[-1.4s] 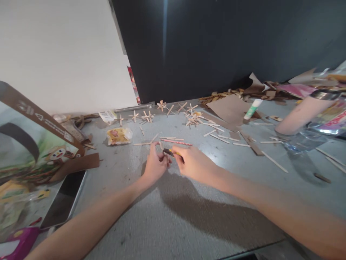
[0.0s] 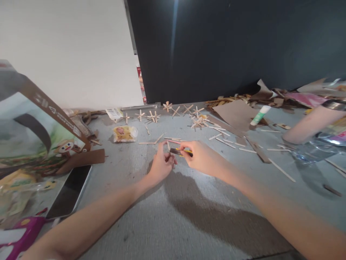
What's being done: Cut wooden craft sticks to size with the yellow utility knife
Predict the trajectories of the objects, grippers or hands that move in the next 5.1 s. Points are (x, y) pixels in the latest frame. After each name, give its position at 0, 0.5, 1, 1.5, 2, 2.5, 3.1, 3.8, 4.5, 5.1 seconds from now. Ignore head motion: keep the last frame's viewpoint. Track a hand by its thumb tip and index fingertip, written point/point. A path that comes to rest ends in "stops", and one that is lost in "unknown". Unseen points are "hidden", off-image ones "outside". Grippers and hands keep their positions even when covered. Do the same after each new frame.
yellow utility knife: (184, 152) (190, 154) (193, 153) (192, 156) (191, 158) (218, 144) (198, 157) (201, 157) (201, 152) (202, 153)
wooden craft stick: (169, 149) (173, 150) (176, 151) (178, 151) (177, 151) (178, 150) (175, 149) (178, 149) hidden hidden
left hand: (176, 156)/(171, 143) (177, 160)/(175, 145) (177, 160)/(179, 143) (179, 160)/(182, 145) (181, 158)/(178, 144) (185, 157)/(180, 146) (183, 152)/(173, 152) (185, 153)/(177, 154) (186, 166)/(180, 174) (186, 171)/(193, 170)
right hand: (184, 154)/(182, 157) (186, 154)/(184, 159) (189, 153)/(189, 159) (193, 153)/(190, 149) (193, 158)/(190, 150) (210, 145)/(211, 153) (194, 157)/(192, 160) (197, 157)/(197, 160) (198, 153)/(199, 159) (198, 154)/(198, 159)

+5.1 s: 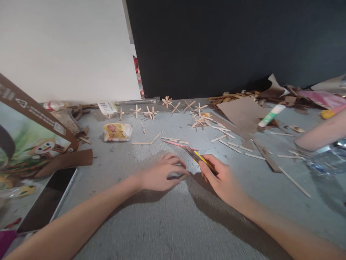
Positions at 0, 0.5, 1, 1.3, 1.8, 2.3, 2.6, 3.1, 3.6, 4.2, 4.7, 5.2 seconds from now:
yellow utility knife: (203, 160) (212, 156) (198, 167) (198, 168) (197, 168) (195, 169) (193, 170) (194, 169) (193, 169) (191, 170) (187, 170) (189, 168)
left hand: (183, 180)/(191, 179) (185, 180)/(190, 172) (186, 187)/(187, 171) (185, 187)/(187, 171) (185, 186)/(186, 171) stops
right hand: (199, 161)/(198, 166) (207, 159)/(200, 154) (197, 170)/(191, 171) (196, 170)/(192, 172) (197, 170)/(193, 172) (197, 170)/(193, 172) (199, 172)/(184, 166) (198, 170)/(185, 167) (198, 171)/(186, 168) (203, 171)/(192, 171) (202, 170)/(198, 173) (201, 170)/(200, 173)

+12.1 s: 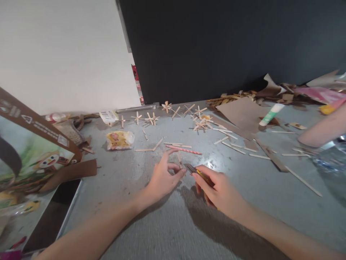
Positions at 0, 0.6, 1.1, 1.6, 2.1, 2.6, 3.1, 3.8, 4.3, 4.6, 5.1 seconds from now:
yellow utility knife: (201, 175) (202, 177) (208, 174) (206, 169) (203, 172) (201, 173) stops
left hand: (185, 169)/(179, 151) (187, 172)/(179, 152) (187, 169)/(181, 148) (182, 163)/(182, 162) (176, 165)/(180, 163) (179, 167)/(183, 166) (179, 167)/(179, 164) (184, 166)/(180, 169) (183, 168)/(178, 167) (182, 167)/(178, 168) (183, 166)/(180, 172)
right hand: (192, 175)/(199, 186) (193, 177)/(199, 188) (198, 171)/(206, 184) (201, 168)/(197, 168) (198, 169)/(195, 170) (196, 171)/(192, 172) stops

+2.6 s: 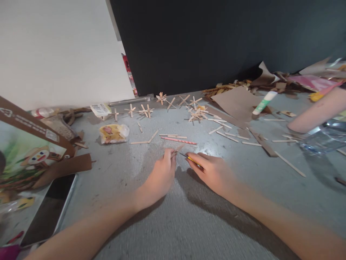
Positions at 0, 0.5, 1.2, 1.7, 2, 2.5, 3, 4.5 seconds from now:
yellow utility knife: (195, 162) (195, 162) (194, 164) (194, 164) (194, 164) (195, 163) (196, 164) (200, 156)
wooden craft stick: (176, 152) (175, 152) (176, 153) (175, 153) (175, 153) (178, 152) (178, 153) (189, 168)
left hand: (174, 158)/(177, 157) (174, 157)/(174, 155) (178, 156)/(174, 159) (177, 158)/(173, 158) (176, 157)/(172, 159) (177, 156)/(175, 162) (179, 155)/(177, 161) (190, 172)/(186, 178)
right hand: (190, 160)/(186, 162) (190, 161)/(186, 162) (190, 162)/(186, 164) (189, 163)/(186, 164) (190, 162)/(186, 163) (191, 162)/(187, 162) (191, 162)/(187, 161) (191, 160)/(202, 165)

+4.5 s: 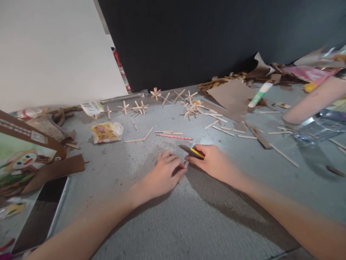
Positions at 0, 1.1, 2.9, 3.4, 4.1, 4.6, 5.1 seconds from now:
yellow utility knife: (195, 152) (203, 168) (200, 168) (191, 166) (193, 164) (202, 145) (215, 144)
wooden craft stick: (185, 165) (185, 170) (186, 170) (184, 170) (183, 170) (178, 145) (196, 145)
left hand: (186, 169)/(182, 175) (188, 183)/(192, 169) (189, 184)/(192, 167) (189, 184)/(192, 168) (186, 177)/(189, 158) (157, 149)/(159, 144) (159, 149)/(161, 144)
right hand: (187, 157)/(197, 161) (202, 169)/(200, 175) (204, 168)/(198, 171) (208, 166)/(204, 172) (200, 166)/(203, 173) (197, 147)/(187, 143) (207, 144)/(197, 140)

